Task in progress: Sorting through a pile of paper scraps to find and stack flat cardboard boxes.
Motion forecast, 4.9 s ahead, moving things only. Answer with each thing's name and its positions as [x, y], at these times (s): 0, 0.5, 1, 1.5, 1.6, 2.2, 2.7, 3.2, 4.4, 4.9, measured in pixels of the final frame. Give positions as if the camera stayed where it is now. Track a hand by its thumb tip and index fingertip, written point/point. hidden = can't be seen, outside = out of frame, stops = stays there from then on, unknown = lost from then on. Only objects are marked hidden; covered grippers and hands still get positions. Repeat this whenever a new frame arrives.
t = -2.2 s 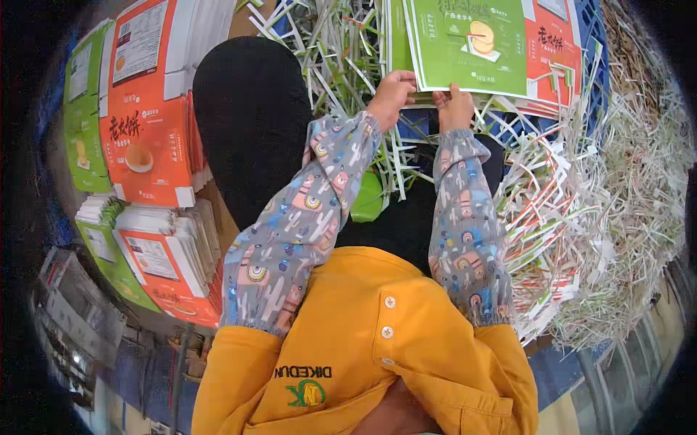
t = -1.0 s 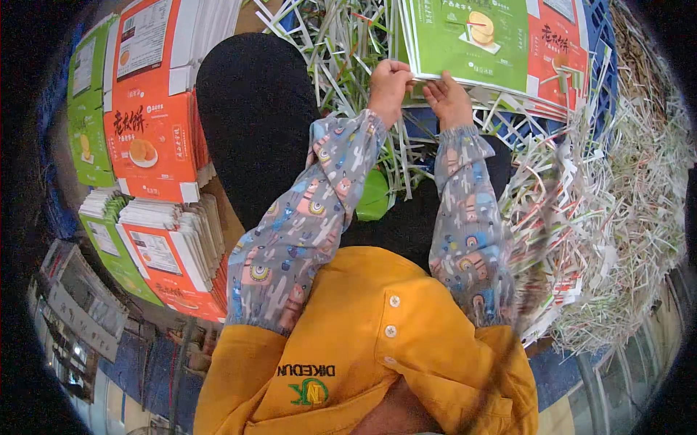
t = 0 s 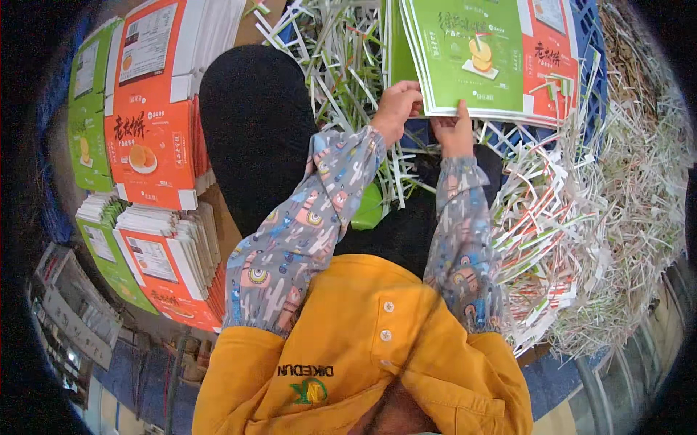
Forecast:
bundle of green flat cardboard boxes: [468, 38] [497, 84] [471, 117] [459, 83] [435, 70] [416, 65] [415, 60] [416, 59] [438, 70] [445, 68]
bundle of orange flat cardboard boxes: [548, 46] [563, 70] [549, 81] [558, 103] [543, 93] [531, 80] [528, 76] [531, 75] [546, 99] [548, 102]
left hand: [421, 94]/[425, 88] [375, 30]/[371, 27] [378, 54]/[372, 51] [399, 103]/[408, 106] [407, 107]/[410, 105] [375, 108]/[369, 91] [368, 106]/[369, 94] [384, 104]/[381, 95] [400, 101]/[405, 96] [409, 97]/[415, 92]
right hand: [464, 100]/[454, 94] [524, 193]/[519, 182] [507, 202]/[502, 194] [473, 176]/[472, 160] [450, 156]/[449, 141] [532, 154]/[527, 154] [505, 128]/[505, 135] [521, 168]/[518, 170] [491, 164]/[487, 161] [490, 164]/[486, 154]

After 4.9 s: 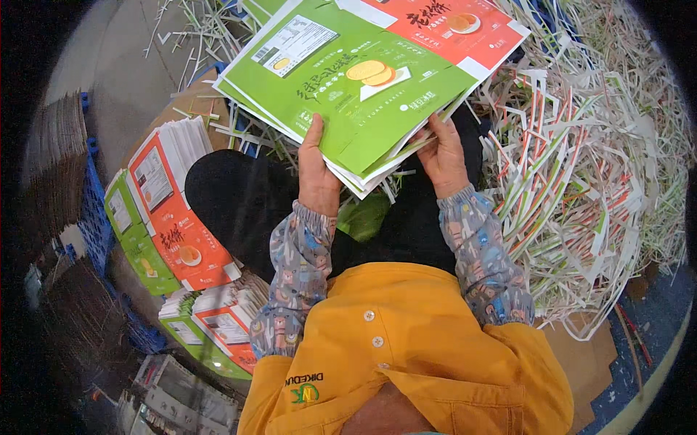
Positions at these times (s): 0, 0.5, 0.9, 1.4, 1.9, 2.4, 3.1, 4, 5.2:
bundle of orange flat cardboard boxes: [436, 18] [437, 22] [454, 26] [448, 26] [432, 25] [435, 26] [444, 33] [435, 30] [439, 30]
bunch of white and green paper trim strips: [433, 128] [447, 134] [545, 118] hidden hidden hidden hidden hidden hidden
left hand: [319, 115]/[331, 106] [314, 115]/[323, 106] [304, 109]/[314, 101] [318, 114]/[325, 106] [321, 120]/[325, 113] [318, 117]/[325, 109] [318, 118]/[325, 111] [328, 113]/[334, 105] [350, 180]/[321, 150]
right hand: [438, 113]/[430, 108] [438, 127]/[430, 130] [554, 148]/[555, 143] [463, 110]/[458, 109] [440, 110]/[440, 107] [432, 119]/[429, 119] [440, 124]/[444, 129] [448, 111]/[426, 120] [396, 106]/[399, 97]

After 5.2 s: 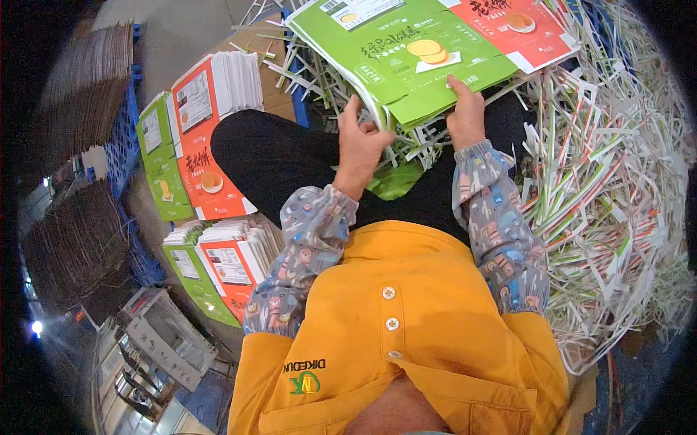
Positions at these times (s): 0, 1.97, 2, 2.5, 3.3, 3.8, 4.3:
bundle of green flat cardboard boxes: [394, 41] [464, 58] [465, 57] [463, 73] [457, 100] [454, 91] [457, 78]
bundle of orange flat cardboard boxes: [501, 17] [524, 13] [525, 13] [518, 8] [496, 15] [507, 15] [506, 17]
bunch of white paper edge strips: [359, 92] [235, 60] [236, 59] [230, 80] stops
left hand: [392, 131]/[370, 99] [277, 75]/[265, 53] [304, 73]/[294, 50] [331, 43]/[344, 45] [298, 22]/[289, 23] [376, 125]/[378, 112] [390, 133]/[392, 118]
right hand: [450, 77]/[454, 71] [560, 109]/[547, 103] [559, 110]/[547, 105] [553, 123]/[545, 117] [558, 141]/[553, 135] [555, 132]/[541, 128] [558, 126]/[546, 121]

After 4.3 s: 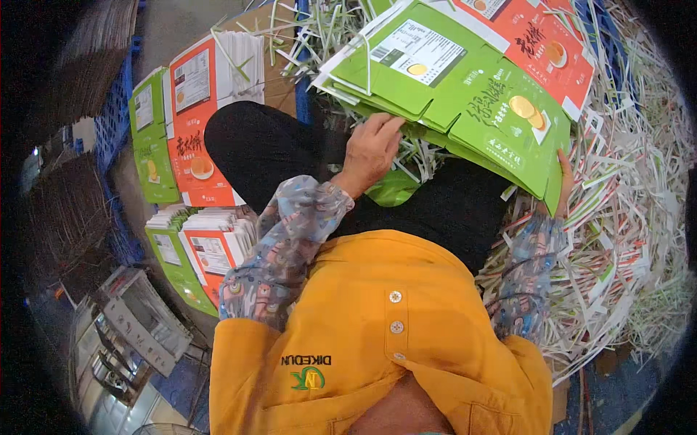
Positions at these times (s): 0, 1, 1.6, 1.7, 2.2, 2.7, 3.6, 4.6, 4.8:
left hand: [397, 138]/[402, 122] [414, 122]/[409, 115] [408, 129]/[409, 127] [400, 133]/[400, 132] [402, 123]/[395, 122] [407, 125]/[398, 124] [413, 101]/[405, 101] [319, 62]/[343, 58] [331, 57]/[335, 57]

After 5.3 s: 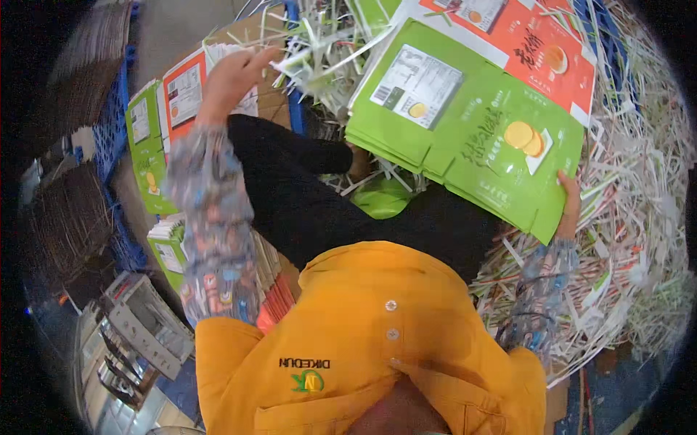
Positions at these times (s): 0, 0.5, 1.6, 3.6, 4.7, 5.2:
bundle of green flat cardboard boxes: [463, 125] [404, 90] [347, 70] [160, 105] [294, 25] [390, 13]
bundle of orange flat cardboard boxes: [523, 41] [531, 67] outside [530, 89] [549, 137] [549, 137]
left hand: [273, 57]/[258, 79] [388, 120]/[389, 106] [348, 110]/[347, 98] [89, 195]/[97, 160] [196, 99]/[203, 72] [353, 73]/[299, 48]
right hand: [560, 174]/[550, 170] [481, 163]/[470, 154] [520, 78]/[523, 67] [529, 88]/[524, 88] [418, 54]/[418, 25] [489, 8]/outside

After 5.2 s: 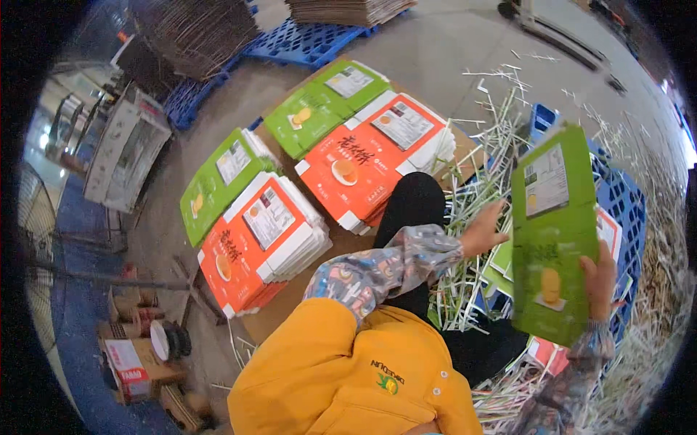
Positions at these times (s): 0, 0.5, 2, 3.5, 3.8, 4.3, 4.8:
bundle of green flat cardboard boxes: [553, 234] [538, 256] [549, 264] [570, 253] [551, 260] [551, 252] [543, 251]
left hand: [507, 238]/[501, 200] [504, 216]/[499, 183] [544, 248]/[542, 242] [486, 241]/[502, 216] [526, 207]/[525, 169] [522, 201]/[521, 192] [515, 212]/[514, 197]
right hand: [585, 262]/[593, 243] [572, 289]/[579, 281] [542, 269]/[543, 268] [589, 280]/[594, 280] [564, 272]/[572, 274] [567, 259]/[575, 255] [558, 257]/[567, 253]

